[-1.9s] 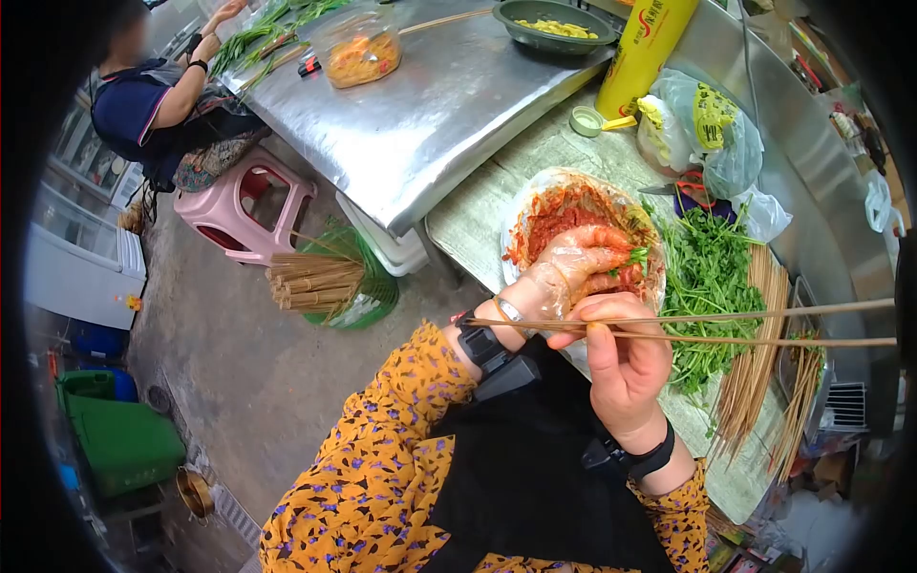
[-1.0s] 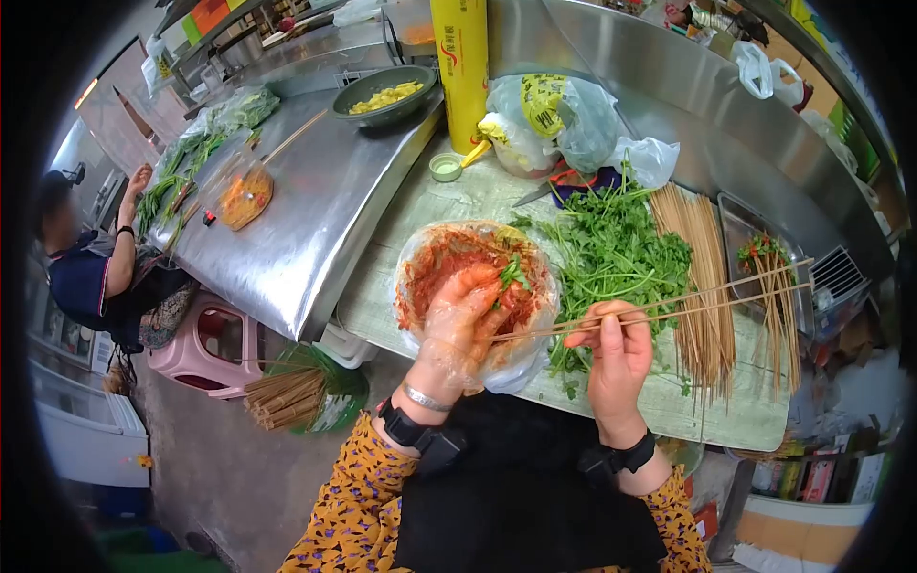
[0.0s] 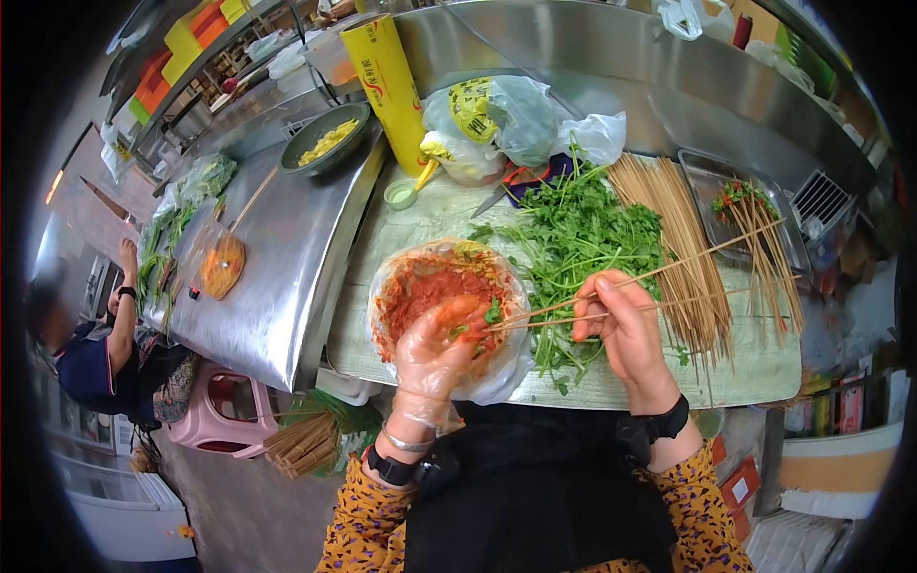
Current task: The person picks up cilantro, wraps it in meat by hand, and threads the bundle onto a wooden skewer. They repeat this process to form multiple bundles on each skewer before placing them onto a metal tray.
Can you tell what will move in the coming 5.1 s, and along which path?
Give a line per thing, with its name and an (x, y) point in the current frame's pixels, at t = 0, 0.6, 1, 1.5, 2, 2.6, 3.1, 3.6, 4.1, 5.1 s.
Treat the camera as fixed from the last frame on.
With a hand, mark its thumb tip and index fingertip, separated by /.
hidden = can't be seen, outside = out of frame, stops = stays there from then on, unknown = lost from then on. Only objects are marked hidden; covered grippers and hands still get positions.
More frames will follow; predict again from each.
pair of wooden skewers: (633, 292) (638, 281) (642, 332) (638, 405) (620, 416) (600, 424) (660, 298) (782, 258) hidden hidden
meat and cilantro bundle: (480, 319) (477, 325) (460, 313) (459, 311) (454, 305) (464, 308) (522, 232) (750, 192) hidden hidden
left hand: (475, 339)/(468, 304) (464, 335)/(473, 319) (446, 325)/(449, 304) (453, 322)/(451, 301) (443, 316)/(440, 296) (448, 319)/(446, 300) (420, 301)/(415, 276) (424, 305)/(417, 283) (426, 306)/(421, 287) (436, 309)/(432, 289)
right hand: (607, 280)/(589, 290) (595, 272)/(575, 284) (597, 312)/(575, 317) (544, 356)/(534, 349) (536, 370)/(528, 362) (506, 355)/(501, 341) (691, 306)/(673, 301) (789, 236)/(778, 231) (757, 290)/(777, 254) (580, 263)/(582, 261)

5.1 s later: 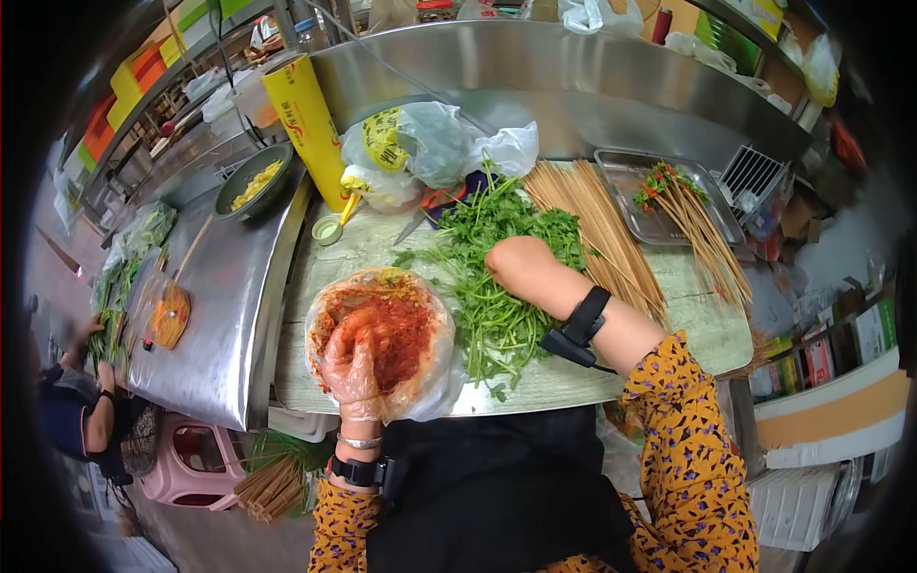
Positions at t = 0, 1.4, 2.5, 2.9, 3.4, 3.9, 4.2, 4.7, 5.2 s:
cilantro sprig: hidden (542, 245) (485, 270) (444, 326) (411, 322) (417, 325) (426, 334) (478, 350) (486, 356)
left hand: (364, 335)/(358, 317) (364, 336)/(362, 320) (364, 336)/(362, 319) (366, 329)/(368, 315) (407, 332)/(415, 321) (394, 337)/(393, 325) (385, 340)/(383, 319) (372, 356)/(370, 348) (400, 362)/(394, 355)
right hand: (498, 273)/(499, 271) (526, 217)/(532, 222) (497, 253)/(479, 259) (465, 295)/(455, 292) (429, 325)/(432, 318) (426, 337)/(423, 325) (445, 330)/(447, 317) (500, 348)/(503, 336) (509, 350)/(513, 338)

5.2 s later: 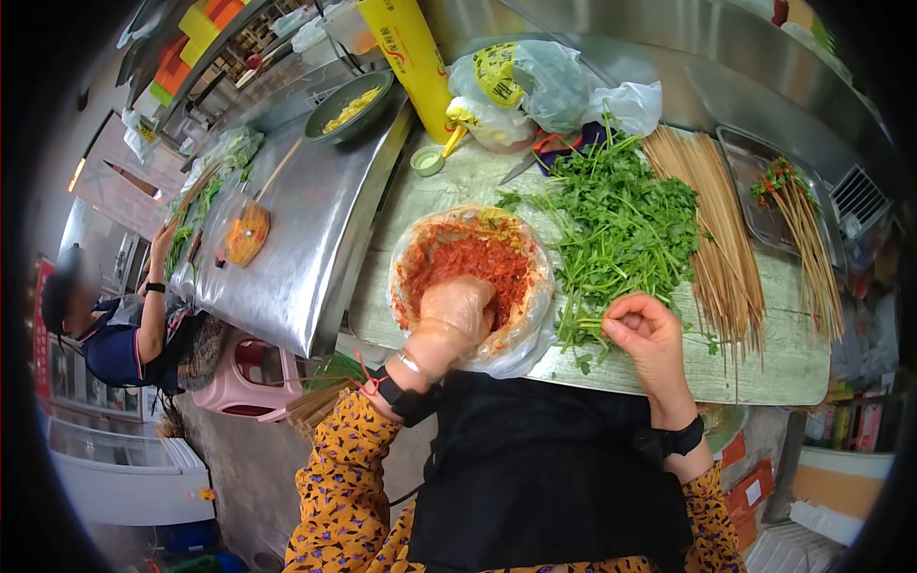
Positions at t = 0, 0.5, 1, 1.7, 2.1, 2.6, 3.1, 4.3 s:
cilantro sprig: (583, 327) (581, 328) (582, 327) (577, 333) (572, 335) (543, 315) (497, 300) (488, 270)
piece of marinated meat: hidden (471, 303) (446, 267) (444, 267) (449, 267) (455, 278) (487, 306) (474, 281)
left hand: (487, 311)/(482, 303) (494, 315)/(491, 307) (456, 278)/(461, 275) (450, 265)/(456, 260) (448, 268)/(450, 258) (460, 278)/(467, 274) (488, 304)/(487, 286) (472, 281)/(466, 262)
right hand: (609, 326)/(615, 314) (608, 324)/(614, 314) (607, 329)/(614, 319) (603, 330)/(607, 320) (596, 334)/(601, 323) (572, 321)/(574, 310) (519, 300)/(520, 291) (733, 210)/(732, 218)

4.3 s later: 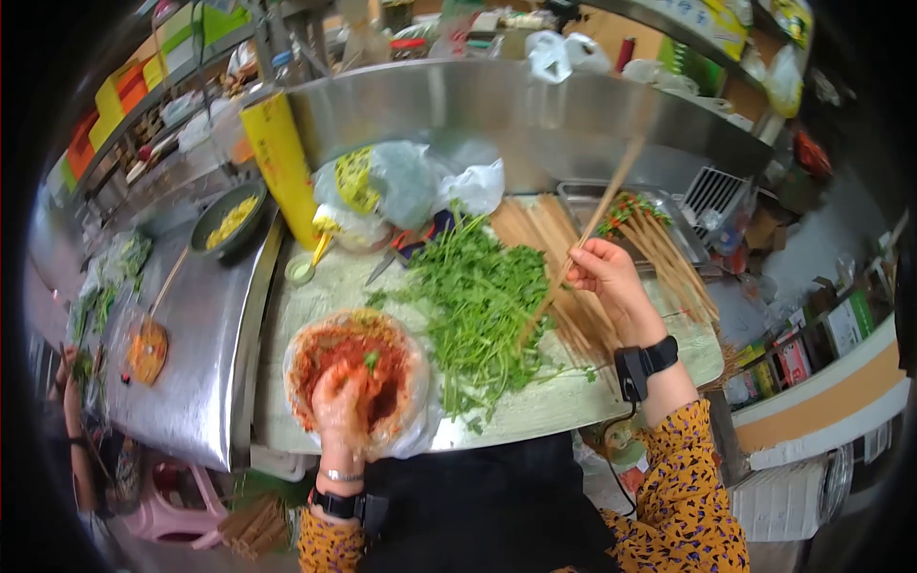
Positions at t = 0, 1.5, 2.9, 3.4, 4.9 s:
cilantro sprig: (370, 364) (395, 374) (367, 364) (361, 360) (353, 360)
piece of marinated meat: (360, 375) (383, 385) (366, 379) (361, 375) (349, 373)
pair of wooden skewers: (580, 246) (518, 319) (477, 379) (505, 450) (486, 466)
left hand: (358, 376)/(350, 360) (380, 394)/(381, 374) (365, 388)/(362, 369) (356, 387)/(350, 370) (346, 378)/(345, 361)
right hand: (571, 259)/(571, 265) (474, 319)/(460, 339) (478, 356)/(452, 369) (441, 423)/(431, 412) (407, 420)/(398, 409)

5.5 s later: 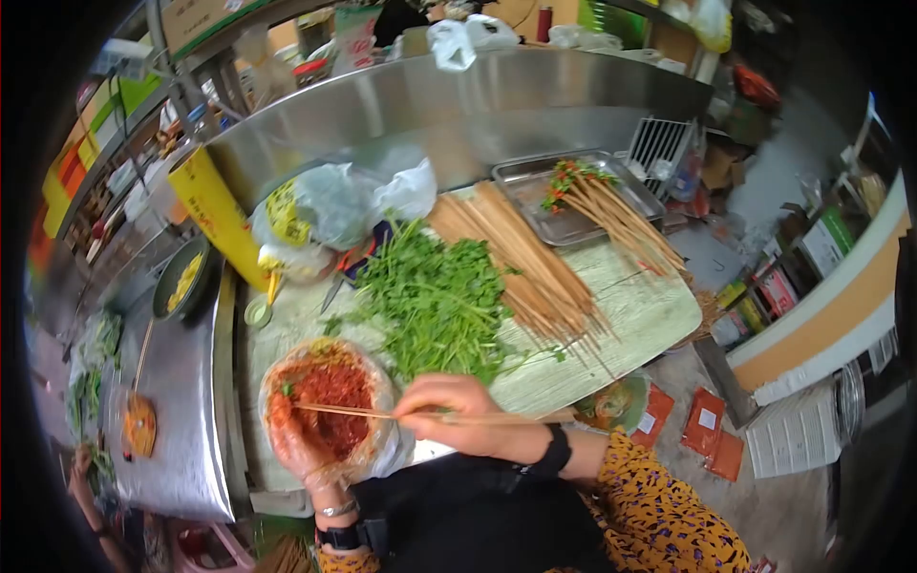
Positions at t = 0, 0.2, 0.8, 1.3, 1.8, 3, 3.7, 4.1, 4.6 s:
cilantro sprig: (288, 391) (359, 289) hidden hidden hidden hidden hidden hidden hidden
piece of marinated meat: (285, 404) (357, 296) hidden hidden hidden hidden hidden hidden hidden
pair of wooden skewers: (430, 418) (491, 313) hidden hidden hidden hidden hidden hidden hidden
left hand: (285, 412)/(277, 395) (284, 415)/(271, 393) (297, 415)/(286, 397) (302, 420)/(296, 401) (301, 421)/(296, 400) (306, 421)/(301, 402) stops
right hand: (409, 425)/(400, 415) (532, 320)/(513, 317) (584, 234)/(569, 238) (426, 289)/(429, 287) (459, 244)/(460, 248) (442, 274)/(443, 270) (445, 259)/(458, 248) (428, 292)/(443, 282) (440, 255)/(431, 247)

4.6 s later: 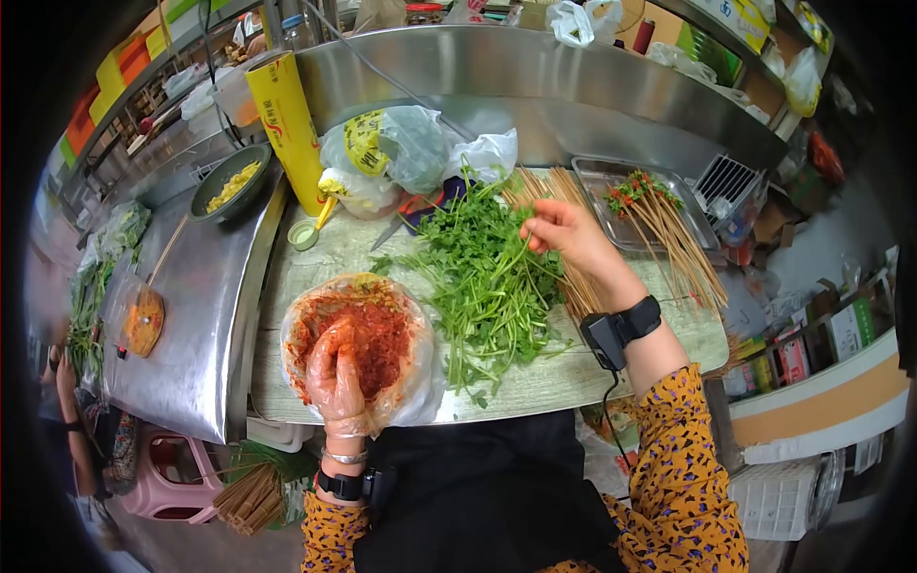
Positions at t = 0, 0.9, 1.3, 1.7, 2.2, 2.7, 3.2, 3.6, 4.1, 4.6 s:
leafy cilantro sprig: (516, 251) (440, 339) (437, 335) (435, 324) (417, 338) (425, 344) (465, 348) (468, 374) stops
left hand: (342, 353)/(340, 331) (447, 369)/(433, 355) (445, 362)/(441, 358) (423, 349)/(426, 346) (387, 338)/(392, 332) (406, 364)/(401, 353) (319, 355)/(315, 334) (325, 348)/(320, 338) (326, 325)/(332, 318) (325, 330)/(334, 324)
right hand: (527, 222)/(517, 213) (461, 339)/(452, 327) (442, 337)/(440, 321) (446, 345)/(451, 329) (434, 357)/(419, 316) (434, 346)/(425, 329) (481, 345)/(480, 337) (481, 371)/(482, 361) stops

